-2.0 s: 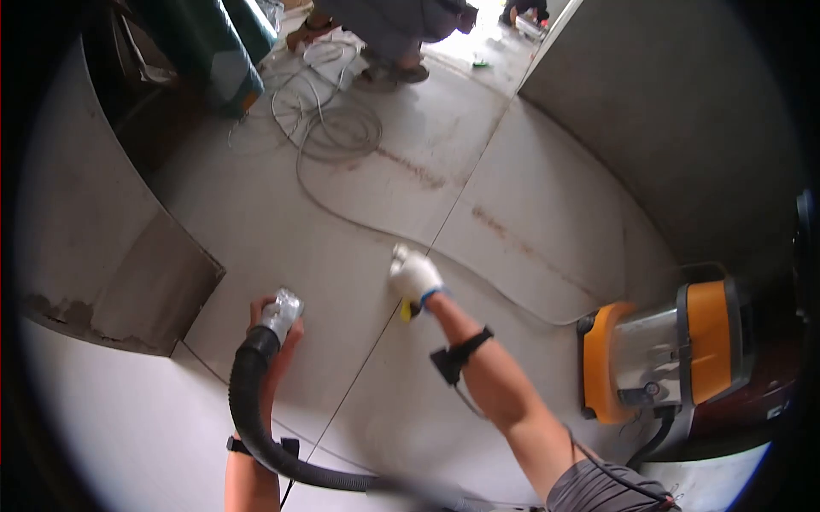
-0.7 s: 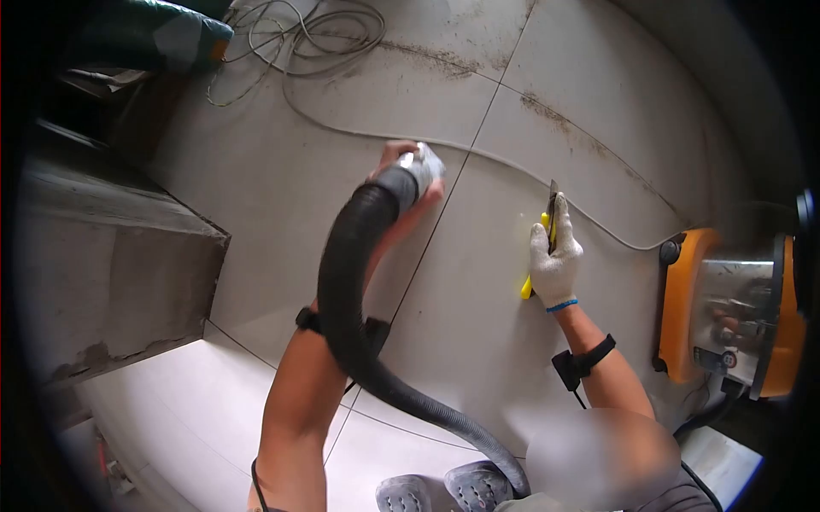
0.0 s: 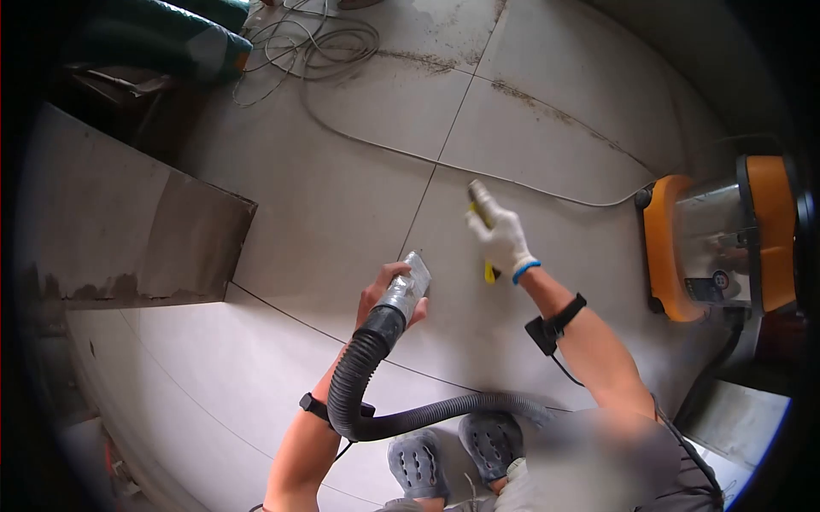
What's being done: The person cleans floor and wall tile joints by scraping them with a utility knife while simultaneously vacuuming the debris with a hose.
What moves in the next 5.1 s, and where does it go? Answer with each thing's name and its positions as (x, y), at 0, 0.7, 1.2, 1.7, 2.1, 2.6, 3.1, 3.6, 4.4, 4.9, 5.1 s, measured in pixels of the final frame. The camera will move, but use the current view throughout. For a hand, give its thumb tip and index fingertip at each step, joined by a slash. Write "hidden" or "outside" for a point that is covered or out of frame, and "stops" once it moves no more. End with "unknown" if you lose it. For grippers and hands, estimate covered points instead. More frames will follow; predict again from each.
ribbed vacuum hose with taped nozzle: (343, 403) (340, 388) (403, 324) (348, 402) (356, 409) (446, 386) (337, 435) (382, 448) (333, 506) (338, 483) (333, 493)
yellow utility knife: (482, 220) (445, 286) (507, 276) (469, 239) (468, 323) (582, 304) (581, 303) (581, 301) (582, 301) (580, 301) (544, 312)
left hand: (425, 302)/(406, 266) (417, 290)/(396, 253) (472, 228)/(457, 196) (432, 308)/(416, 272) (432, 336)/(416, 297) (502, 308)/(513, 288) (426, 374)/(416, 336) (484, 386)/(483, 345) (357, 416)/(327, 394) (372, 385)/(345, 359) (356, 400)/(328, 376)
right hand: (474, 217)/(478, 183) (449, 283)/(434, 252) (504, 273)/(502, 239) (470, 241)/(466, 214) (469, 323)/(453, 294) (580, 299)/(597, 276) (581, 299)/(595, 277) (578, 297)/(594, 274) (578, 295)/(593, 274) (575, 296)/(587, 274) (539, 311)/(551, 281)

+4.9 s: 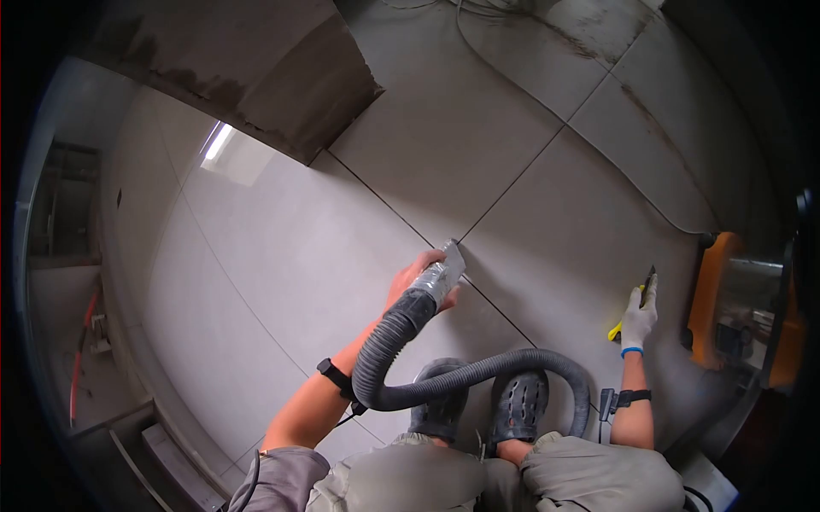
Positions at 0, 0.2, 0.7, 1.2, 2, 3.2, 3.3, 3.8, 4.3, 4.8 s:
ribbed vacuum hose with taped nozzle: (372, 394) (358, 405) (355, 430) (350, 417) (334, 276) (432, 315) (439, 316) hidden hidden hidden
yellow utility knife: (639, 297) (614, 290) (479, 260) (488, 270) (482, 319) (483, 294) (481, 301) (504, 305) hidden hidden
left hand: (454, 294)/(439, 257) (428, 306)/(410, 271) (403, 328)/(377, 298) (363, 292)/(334, 278) (308, 181)/(290, 178) (283, 303)/(286, 300) (280, 302)/(283, 299) (285, 283)/(287, 279) (290, 290)/(290, 286) (293, 289)/(291, 285)
right hand: (638, 290)/(652, 276) (612, 287)/(627, 266) (481, 277)/(476, 238) (488, 280)/(484, 248) (481, 327)/(474, 294) (473, 322)/(456, 290) (474, 326)/(460, 297) (495, 332)/(486, 309) (493, 334)/(483, 310) (501, 321)/(497, 305)

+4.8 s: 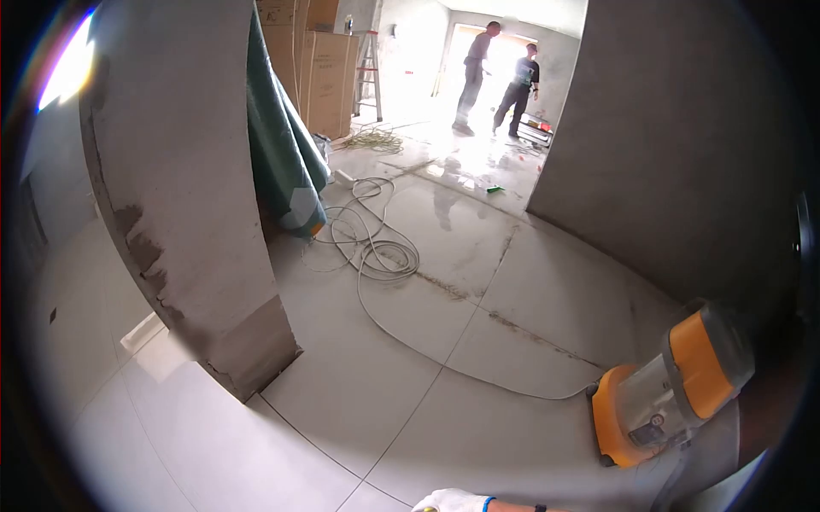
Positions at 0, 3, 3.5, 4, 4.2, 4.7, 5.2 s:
yellow utility knife: hidden hidden hidden (477, 457) (477, 456) (480, 457) (492, 445)

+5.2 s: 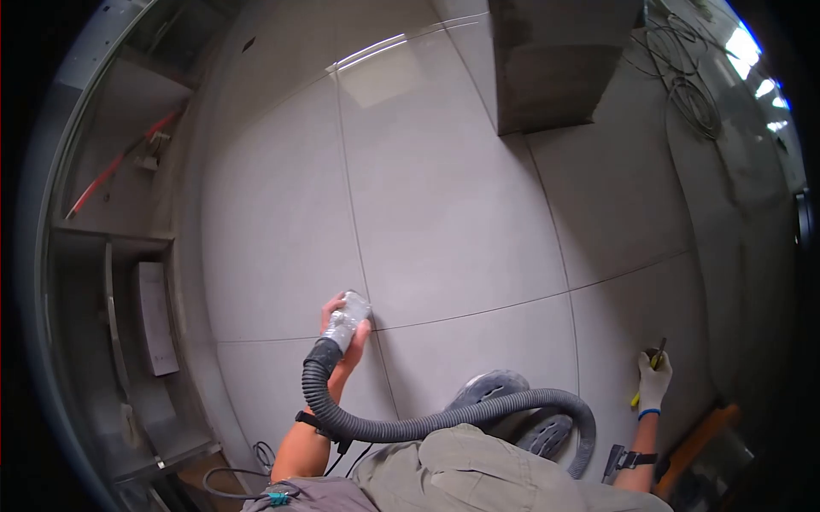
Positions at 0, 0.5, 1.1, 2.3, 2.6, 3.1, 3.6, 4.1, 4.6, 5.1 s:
ribbed vacuum hose with taped nozzle: (352, 428) (383, 394) (348, 394) (325, 412) (328, 405) (400, 381) (436, 255) (473, 167) (474, 175) (410, 249)
yellow utility knife: (655, 362) (657, 359) (654, 373) hidden hidden hidden (651, 338) stops
left hand: (366, 324)/(342, 301) (380, 295)/(355, 278) (259, 365)/(261, 371) (237, 373)/(229, 379) (256, 351)/(244, 350) (400, 284)/(383, 255) (433, 137)/(412, 124) (451, 59)/(438, 56) (441, 65)/(424, 56) (409, 144)/(392, 128)
right hand: (644, 356)/(647, 356) (645, 353)/(648, 352) (646, 354)/(648, 350) (723, 291)/(728, 266) (714, 308)/(717, 295) (647, 344)/(652, 345) (643, 339)/(649, 344) stops

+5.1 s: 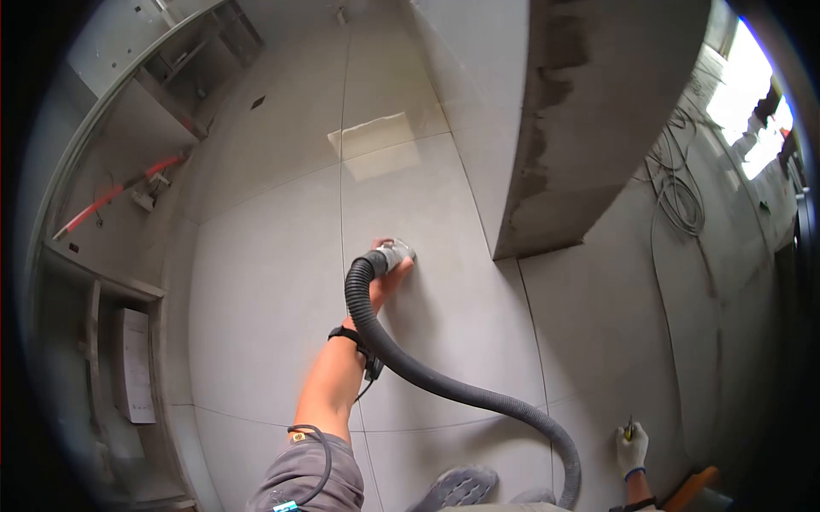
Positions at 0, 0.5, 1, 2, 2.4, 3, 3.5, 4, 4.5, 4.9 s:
ribbed vacuum hose with taped nozzle: (404, 365) (464, 417) (449, 401) (393, 309) (394, 306) (389, 309) (387, 312) (390, 312) (390, 314) (380, 309)
yellow utility knife: (629, 433) (628, 410) (627, 400) (496, 263) (488, 259) (493, 262) (506, 285) (481, 277) (483, 279) (487, 258)
left hand: (411, 262)/(394, 243) (462, 331)/(444, 307) (477, 306)/(462, 295) (457, 261)/(459, 237) (458, 267)/(462, 241) (450, 274)/(453, 251) (450, 269)/(452, 246) (456, 271)/(459, 246) (459, 276)/(463, 250) (447, 272)/(448, 249)
right hand: (622, 431)/(627, 436) (622, 414)/(633, 407) (621, 397)/(624, 388) (496, 289)/(504, 271) (492, 281)/(499, 267) (491, 283)/(500, 265) (498, 293)/(510, 282) (474, 285)/(495, 280) (477, 284)/(496, 276) (485, 281)/(496, 261)

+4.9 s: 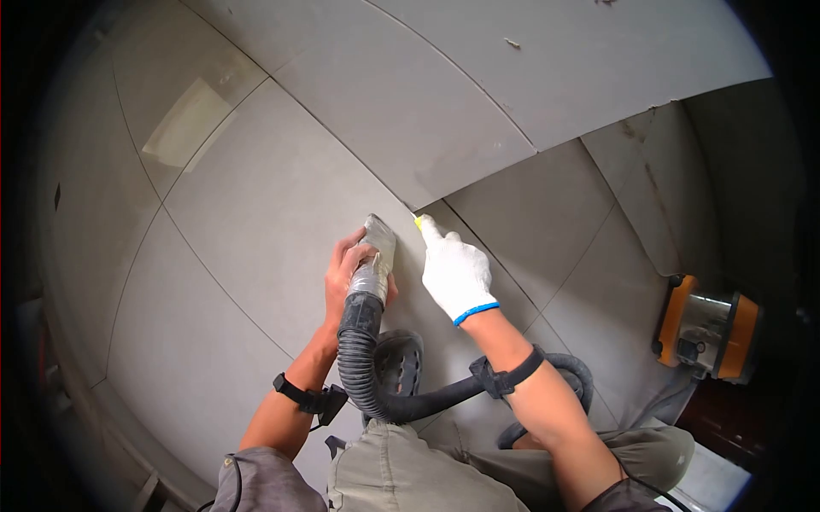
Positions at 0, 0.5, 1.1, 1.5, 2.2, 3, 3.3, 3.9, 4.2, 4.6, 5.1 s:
ribbed vacuum hose with taped nozzle: (359, 378) (366, 374) (363, 312) (290, 325) (302, 204) (218, 190) (204, 188) (204, 172) (242, 169) (220, 167) (254, 172)
yellow utility knife: (419, 223) (403, 218) (464, 248) (452, 248) (433, 255) (428, 236) (421, 241) (425, 232) (423, 229) (428, 225) (431, 230)
left hand: (387, 275)/(373, 249) (384, 275)/(368, 249) (348, 196)/(322, 175) (311, 173)/(286, 143) (268, 103)/(251, 90) (210, 49)/(193, 34) (202, 40)/(183, 26) (207, 29)/(200, 18) (243, 67)/(231, 62) (238, 46)/(231, 46) (252, 90)/(244, 82)
right hand: (435, 254)/(431, 219) (424, 253)/(420, 216) (470, 265)/(466, 232) (458, 265)/(454, 232) (437, 273)/(435, 238) (424, 253)/(429, 217) (416, 256)/(421, 221) (421, 246)/(426, 211) (417, 244)/(421, 208) (425, 239)/(428, 205) (429, 244)/(428, 212)

